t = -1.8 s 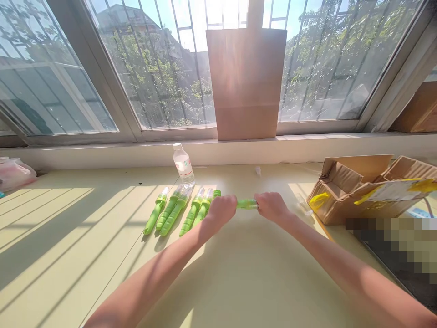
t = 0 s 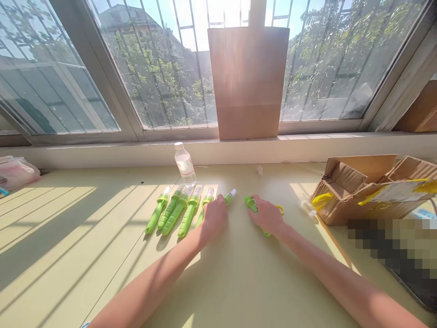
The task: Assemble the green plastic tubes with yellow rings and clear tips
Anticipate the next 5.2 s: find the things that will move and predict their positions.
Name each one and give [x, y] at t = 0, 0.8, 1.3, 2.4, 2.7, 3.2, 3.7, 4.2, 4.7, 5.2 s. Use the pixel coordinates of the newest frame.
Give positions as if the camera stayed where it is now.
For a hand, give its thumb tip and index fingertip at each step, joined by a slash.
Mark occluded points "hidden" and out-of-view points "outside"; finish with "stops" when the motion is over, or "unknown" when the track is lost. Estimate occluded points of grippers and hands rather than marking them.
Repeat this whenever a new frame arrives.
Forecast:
green tube with clear tip: [225, 202] [215, 209] stops
green plastic tube: [257, 213] [247, 212] [241, 210] stops
left hand: [222, 209]/[222, 205] [255, 221]/[250, 206] [243, 220]/[245, 211] stops
right hand: [251, 210]/[252, 201] [270, 195]/[257, 193] [264, 208]/[259, 195] [259, 205]/[255, 199] [262, 199]/[255, 199] [261, 207]/[255, 197] [259, 204]/[255, 201] [264, 198]/[256, 196] [269, 196]/[263, 201] [267, 198]/[274, 210]

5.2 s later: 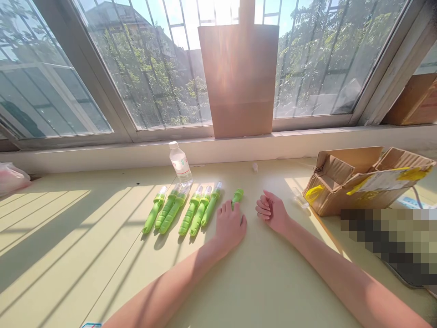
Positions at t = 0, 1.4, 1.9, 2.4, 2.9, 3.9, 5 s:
green plastic tube: [235, 204] [235, 204] [229, 206] [229, 206] [230, 201] [238, 205] [244, 207]
left hand: [242, 215]/[239, 209] [242, 215]/[240, 209] [267, 248]/[269, 246] [255, 227]/[261, 219] [245, 218]/[242, 206] [235, 212]/[240, 202] [240, 212]/[244, 206]
right hand: [262, 193]/[269, 204] [263, 201]/[257, 197] [262, 202]/[256, 198] [264, 196]/[258, 193] [266, 195]/[265, 186] [260, 201]/[256, 193] [257, 202]/[257, 190]

